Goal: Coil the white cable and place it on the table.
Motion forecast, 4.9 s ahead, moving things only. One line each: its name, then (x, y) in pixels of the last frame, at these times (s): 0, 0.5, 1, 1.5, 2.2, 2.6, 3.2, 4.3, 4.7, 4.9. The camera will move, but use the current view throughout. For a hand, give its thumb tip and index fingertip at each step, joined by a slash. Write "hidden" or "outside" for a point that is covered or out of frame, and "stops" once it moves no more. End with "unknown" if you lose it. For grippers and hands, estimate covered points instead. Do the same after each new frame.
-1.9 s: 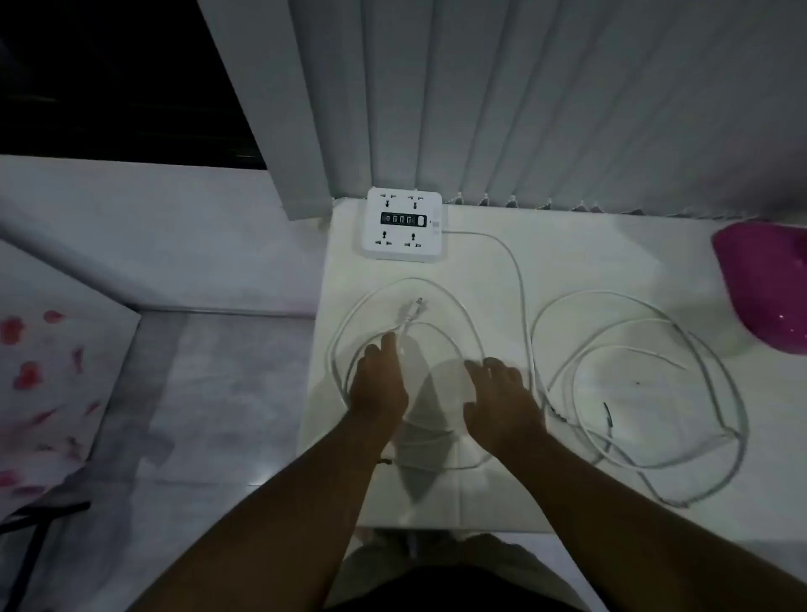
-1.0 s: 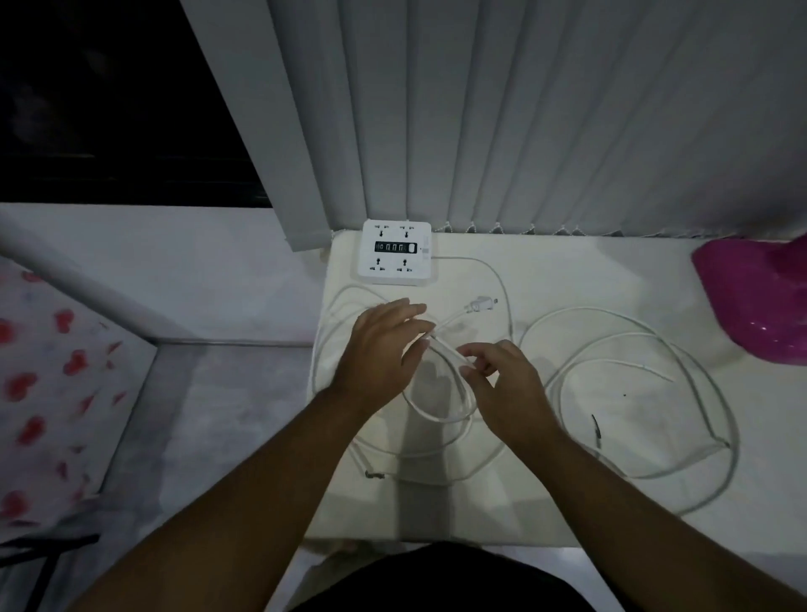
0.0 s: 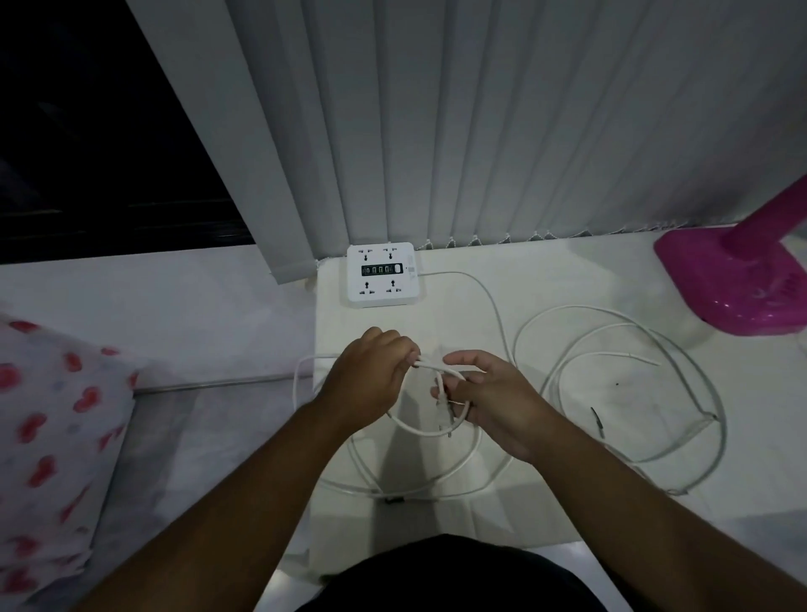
white power strip cable with plug: (429, 399) (424, 401) (422, 406) (425, 377) (408, 367) (412, 370) (413, 363) (430, 373) (415, 364) (408, 366)
left hand: (408, 349)/(412, 362) (404, 355)/(407, 357) (410, 363)/(412, 366) (393, 323)/(397, 348) (383, 315)/(405, 337) (391, 338)/(403, 343) (379, 330)/(397, 357) (320, 350)/(385, 360) (391, 377)/(399, 346) (384, 370)/(398, 342)
right hand: (447, 384)/(444, 367) (443, 383)/(442, 363) (432, 398)/(431, 365) (456, 377)/(442, 352) (436, 386)/(422, 363) (436, 357)/(427, 362) (442, 346)/(432, 351) (449, 356)/(442, 356) (429, 372)/(429, 371) (414, 388)/(415, 384)

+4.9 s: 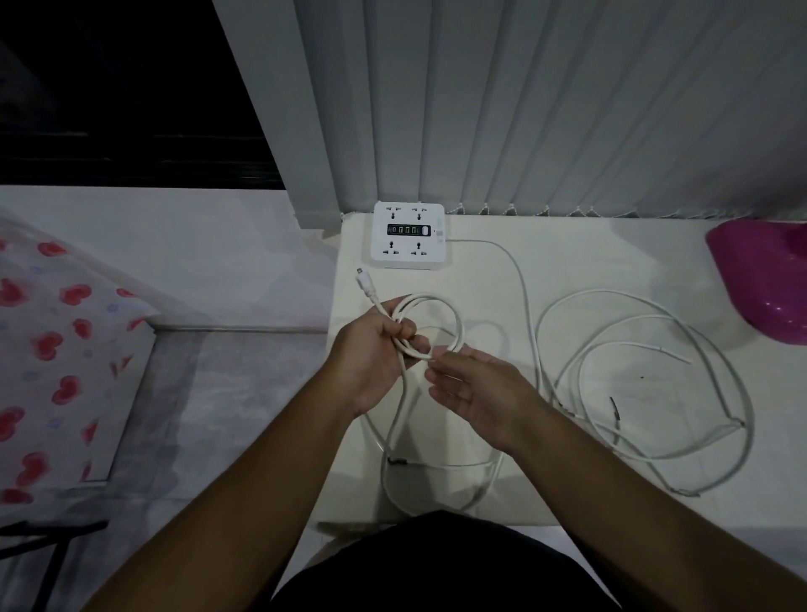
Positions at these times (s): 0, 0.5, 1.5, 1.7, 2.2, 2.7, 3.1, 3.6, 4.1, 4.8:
white power strip cable with plug: (427, 332) (421, 329) (427, 343) (423, 348) (423, 346) (426, 332) (441, 315) (448, 311) (418, 332) (423, 339)
left hand: (402, 333)/(420, 306) (400, 334)/(422, 320) (410, 328)/(427, 334) (397, 321)/(422, 327) (401, 329)/(425, 311) (385, 308)/(425, 324) (365, 343)/(407, 327) (362, 344)/(408, 312) (387, 325)/(389, 303) (395, 309)/(401, 300)
right hand: (432, 355)/(432, 352) (445, 315)/(442, 325) (442, 337)/(435, 324) (435, 350)/(432, 329) (448, 334)/(439, 329) (450, 332)/(439, 328) (456, 320)/(447, 318) (452, 323)/(444, 323) (429, 353)/(432, 352) (439, 327)/(438, 341)

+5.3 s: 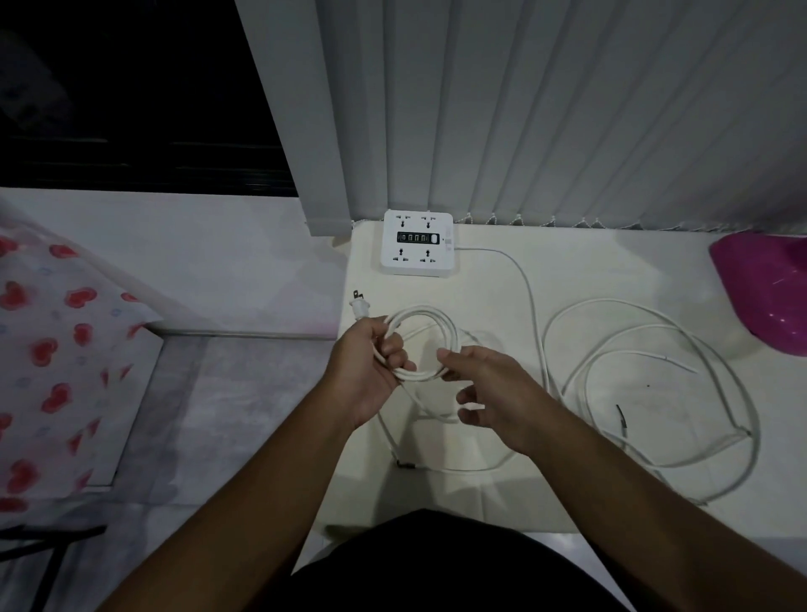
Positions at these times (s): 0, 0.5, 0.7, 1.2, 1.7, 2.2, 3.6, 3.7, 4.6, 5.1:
white power strip cable with plug: (420, 344) (437, 374) (452, 382) (458, 368) (461, 372) (459, 370) (454, 357) (451, 356) (449, 363) (474, 341)
left hand: (390, 329)/(388, 329) (413, 365)/(414, 353) (430, 368)/(435, 361) (435, 360)/(450, 350) (438, 365)/(461, 339) (442, 349)/(459, 322) (437, 349)/(447, 363) (428, 346)/(442, 350) (427, 351)/(440, 349) (429, 352)/(433, 364)
right hand: (436, 351)/(442, 367) (448, 379)/(496, 349) (461, 371)/(453, 353) (481, 365)/(470, 352) (481, 340)/(465, 357) (473, 346)/(456, 349) (471, 345)/(463, 347) (469, 348)/(462, 351) (466, 369)/(464, 362) (500, 343)/(491, 336)

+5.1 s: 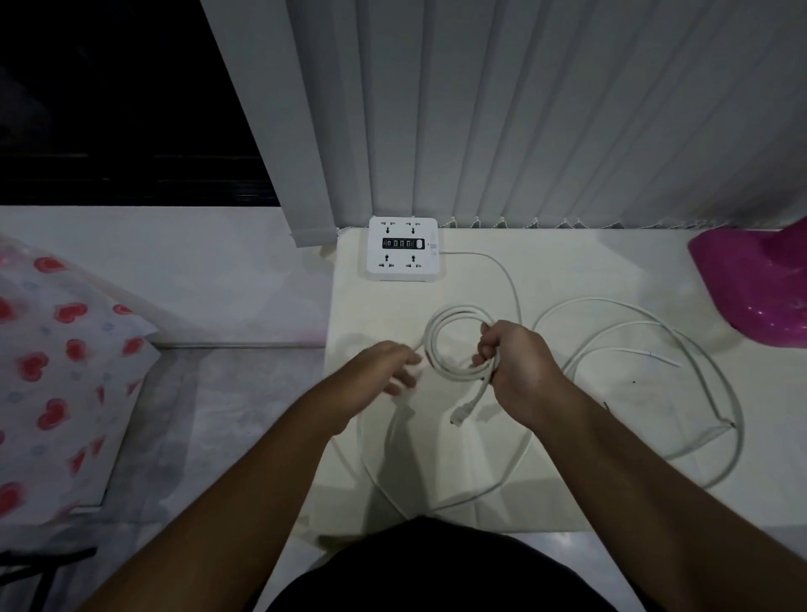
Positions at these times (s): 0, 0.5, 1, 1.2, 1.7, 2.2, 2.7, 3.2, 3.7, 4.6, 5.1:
white power strip cable with plug: (459, 344) (457, 323) (435, 343) (426, 360) (437, 372) (425, 378) (454, 384) (442, 393) (473, 378) (450, 383) (445, 378)
left hand: (414, 357)/(420, 369) (434, 361)/(451, 398) (414, 344)/(413, 341) (401, 357)/(403, 347) (409, 365)/(431, 363) (399, 352)/(415, 344) (429, 379)/(452, 347) (421, 353)/(440, 347) (450, 373)/(461, 373) (429, 383)/(439, 377) (430, 378)/(429, 370)
right hand: (485, 345)/(476, 339) (473, 329)/(472, 331) (441, 355)/(438, 365) (435, 359)/(441, 346) (460, 372)/(463, 362) (446, 375)/(435, 364) (476, 386)/(472, 377) (459, 384)/(491, 314) (485, 356)/(481, 368) (466, 376)/(457, 368) (464, 366)/(460, 362)

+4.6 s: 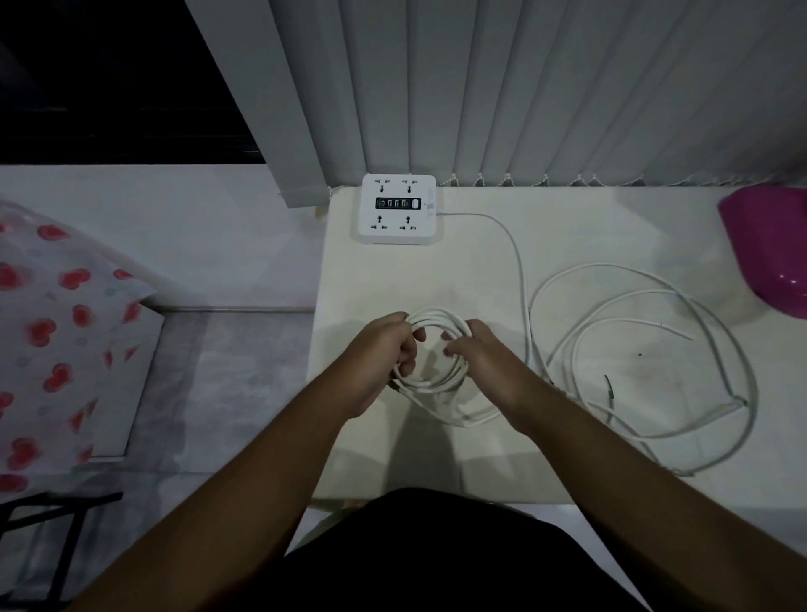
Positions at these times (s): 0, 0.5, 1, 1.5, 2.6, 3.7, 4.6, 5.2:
white power strip cable with plug: (431, 352) (428, 347) (429, 357) (421, 356) (400, 324) (420, 378) (437, 340) (438, 349)
left hand: (407, 352)/(419, 346) (411, 347)/(413, 338) (415, 357)/(421, 361) (401, 346)/(403, 344) (378, 332)/(376, 327) (397, 364)/(410, 364) (414, 348)/(418, 419) (411, 353)/(412, 347)
right hand: (450, 346)/(442, 337) (448, 335)/(445, 331) (450, 345)/(441, 334) (453, 329)/(448, 327) (452, 384)/(448, 397) (437, 391)/(414, 357) (436, 362)/(434, 347) (424, 375)/(431, 361)

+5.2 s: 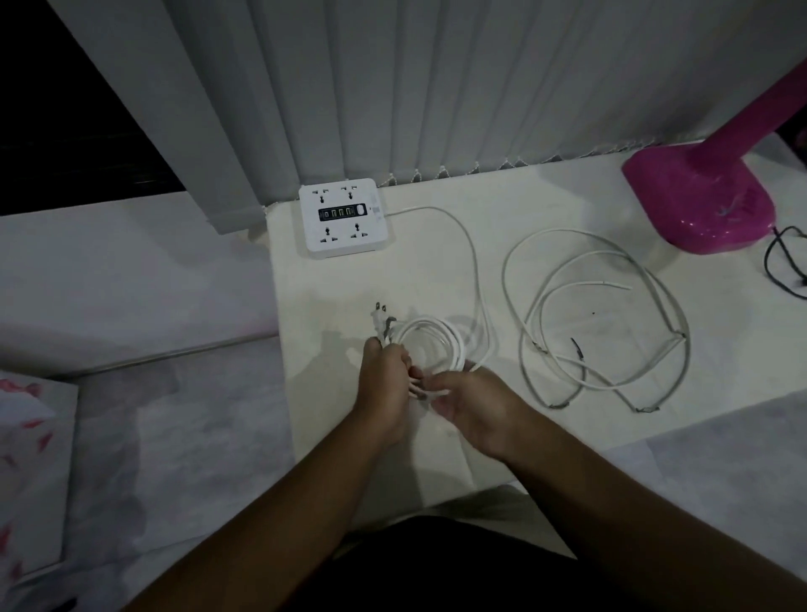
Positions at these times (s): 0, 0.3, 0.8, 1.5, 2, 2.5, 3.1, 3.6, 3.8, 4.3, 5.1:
white power strip cable with plug: (426, 353) (467, 338) (487, 319) (461, 283) (446, 274) (452, 276) (452, 254) (456, 242) (445, 242) (445, 243) (437, 219)
left hand: (400, 364)/(400, 357) (445, 319)/(449, 320) (473, 321)/(482, 290) (455, 280)/(454, 275) (422, 273)/(437, 262) (441, 255)/(447, 248) (437, 262)/(435, 247) (437, 230)/(424, 220) (462, 263)/(473, 284) (439, 254)/(441, 252) (418, 226)/(414, 198)
right hand: (420, 383)/(420, 366) (463, 334)/(459, 336) (489, 315)/(475, 324) (473, 267)/(459, 274) (482, 229)/(473, 243) (457, 261)/(449, 256) (456, 258)/(446, 259) (462, 241)/(456, 237) (456, 241)/(455, 239) (454, 249)/(453, 247) (445, 233)/(459, 231)

